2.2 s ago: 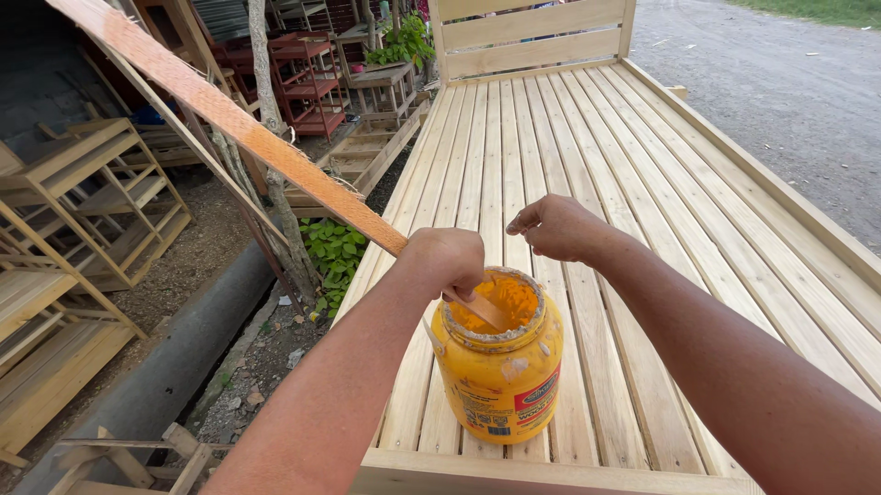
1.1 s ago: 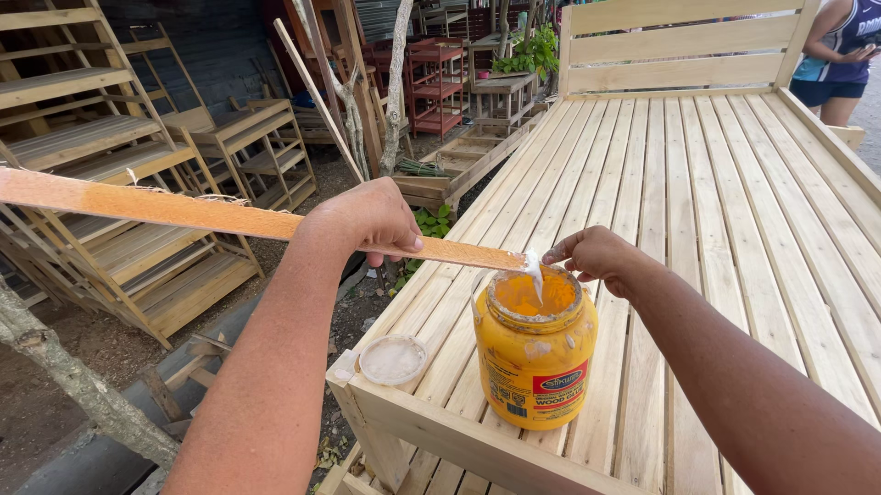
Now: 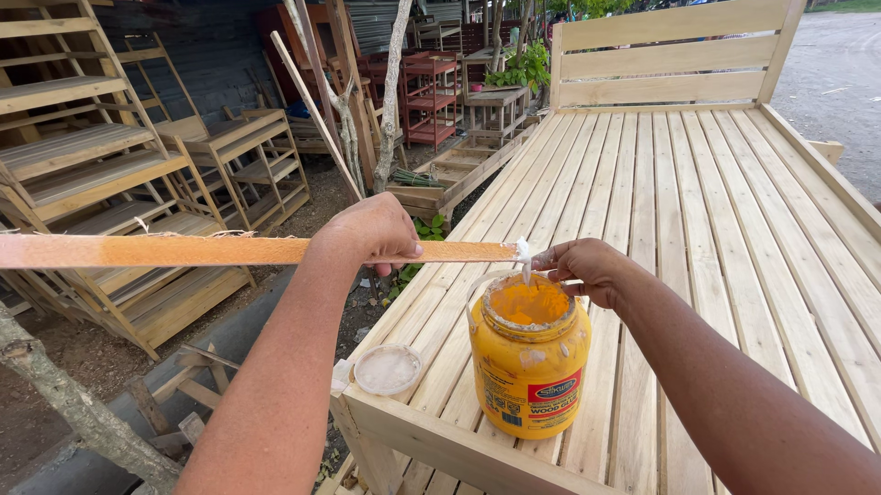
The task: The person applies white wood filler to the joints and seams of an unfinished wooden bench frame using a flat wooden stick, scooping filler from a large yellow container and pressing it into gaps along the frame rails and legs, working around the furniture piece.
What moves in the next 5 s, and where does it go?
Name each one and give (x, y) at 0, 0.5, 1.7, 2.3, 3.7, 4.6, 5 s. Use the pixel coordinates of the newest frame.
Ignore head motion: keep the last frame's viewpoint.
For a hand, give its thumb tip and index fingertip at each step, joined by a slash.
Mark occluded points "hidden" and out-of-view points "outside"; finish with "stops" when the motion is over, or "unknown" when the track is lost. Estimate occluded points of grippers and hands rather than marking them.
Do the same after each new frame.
long flat wooden stick: (248, 250) (247, 255) (257, 256) (256, 260) (235, 290) outside outside
left hand: (414, 253)/(412, 253) (410, 259)/(409, 256) (417, 264)/(413, 265) (414, 249)/(415, 248) (405, 271)/(400, 274) (236, 328)/(232, 352) (75, 485)/outside
right hand: (554, 272)/(532, 266) (544, 258)/(530, 261) (554, 259)/(518, 264) (546, 277)/(526, 264) (529, 259)/(499, 248) (332, 253)/(310, 242) (212, 316)/(162, 317)

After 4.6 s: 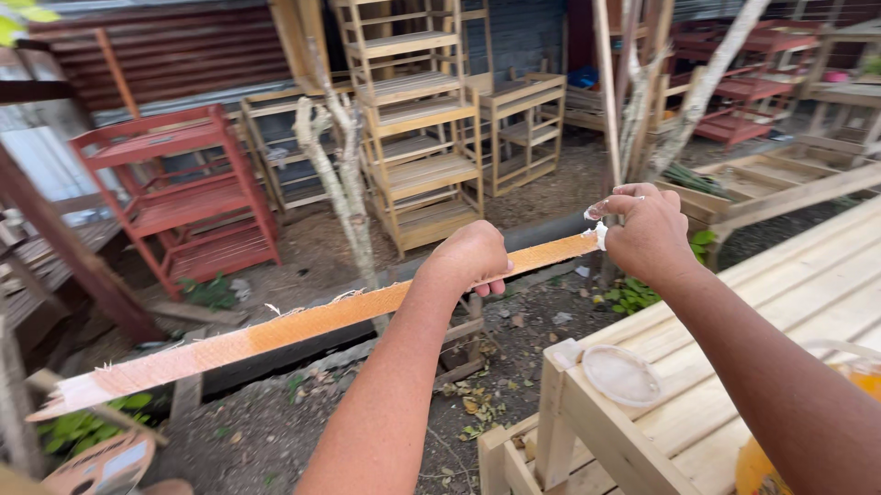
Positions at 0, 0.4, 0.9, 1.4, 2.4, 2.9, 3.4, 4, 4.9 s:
long flat wooden stick: (330, 316) (174, 488) hidden hidden hidden hidden hidden hidden outside
left hand: (508, 268)/(498, 285) (393, 328)/(389, 349) outside unknown
right hand: (608, 235)/(591, 216) (496, 250)/(465, 237) (271, 339)/(204, 344) unknown

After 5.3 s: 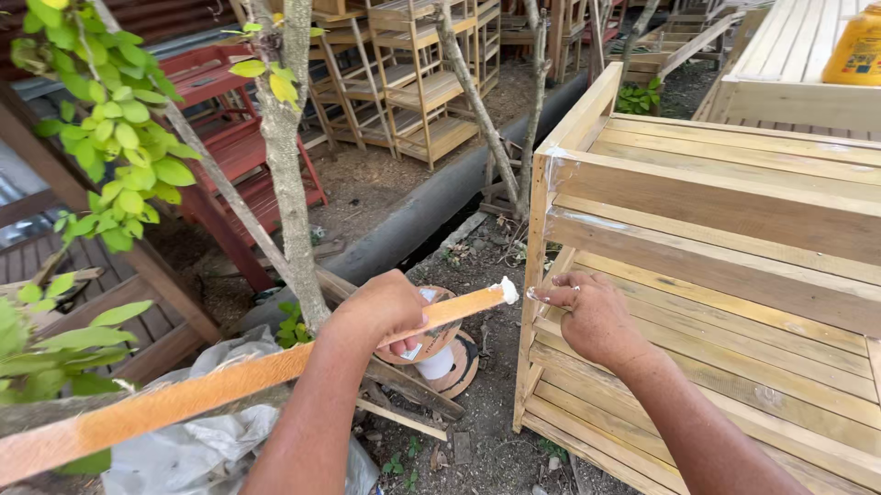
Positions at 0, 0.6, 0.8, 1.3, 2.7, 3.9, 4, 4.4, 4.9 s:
long flat wooden stick: (275, 368) (366, 408) (482, 345) (488, 336) (512, 333) (504, 314) stops
left hand: (420, 319)/(420, 327) (470, 354)/(477, 347) (476, 349)/(484, 342) (483, 343)/(489, 333) (497, 345)/(501, 330) (489, 324)/(490, 308) stops
right hand: (571, 310)/(535, 293) (597, 314)/(561, 300) (603, 314)/(571, 297) (587, 317)/(573, 298) (587, 321)/(581, 308) (598, 308)/(581, 290) (598, 308)/(583, 289) (590, 309)/(579, 286) (588, 307)/(578, 299)

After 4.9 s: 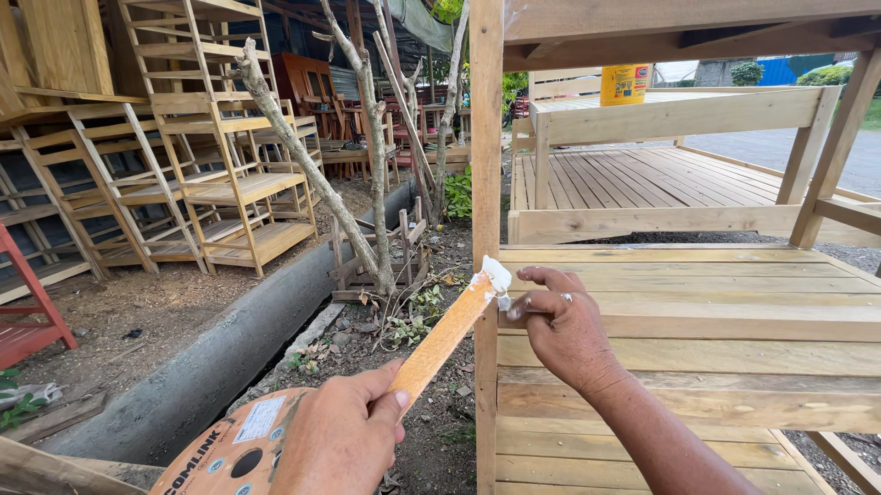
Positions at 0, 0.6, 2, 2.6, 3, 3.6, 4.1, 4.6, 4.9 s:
long flat wooden stick: (427, 359) (431, 353) (439, 344) (436, 349) (443, 359) (453, 368) (438, 352) (445, 353) (448, 358)
left hand: (401, 393)/(396, 367) (406, 389)/(401, 362) (413, 379)/(407, 355) (411, 385)/(402, 357) (418, 392)/(409, 364) (431, 413)/(428, 389) (419, 394)/(411, 367) (425, 395)/(416, 368) (428, 396)/(419, 373)
right hand: (536, 316)/(517, 312) (525, 340)/(505, 308) (536, 327)/(503, 297) (513, 312)/(502, 288) (541, 318)/(510, 311) (540, 337)/(521, 300) (522, 349)/(507, 316) (528, 365)/(505, 302) (530, 349)/(500, 303)

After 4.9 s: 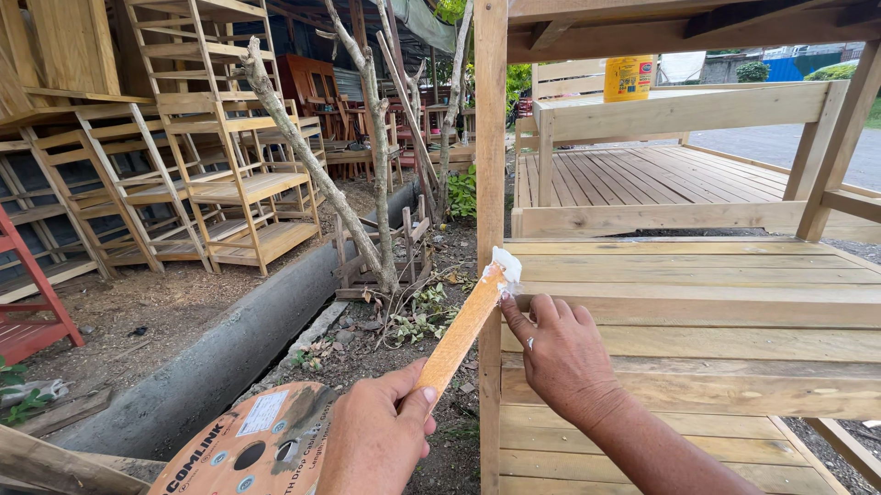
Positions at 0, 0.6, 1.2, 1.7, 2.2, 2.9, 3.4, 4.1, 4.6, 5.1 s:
right hand: (534, 339)/(504, 293) (534, 343)/(499, 298) (536, 338)/(510, 302) (538, 328)/(510, 300) (531, 333)/(509, 296) (533, 343)/(507, 307) (540, 347)/(510, 312) (542, 358)/(516, 316) (531, 358)/(496, 329) (537, 390)/(522, 370)

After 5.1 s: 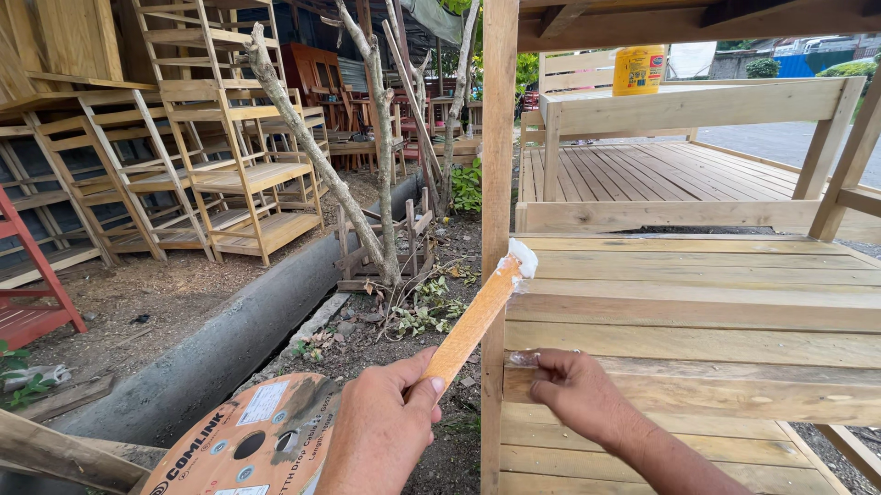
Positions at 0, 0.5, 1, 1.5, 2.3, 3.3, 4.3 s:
right hand: (538, 387)/(523, 366) (530, 398)/(506, 368) (520, 371)/(526, 386) (554, 395)/(532, 356) (531, 394)/(521, 347) (543, 408)/(526, 355) (544, 354)/(508, 309)

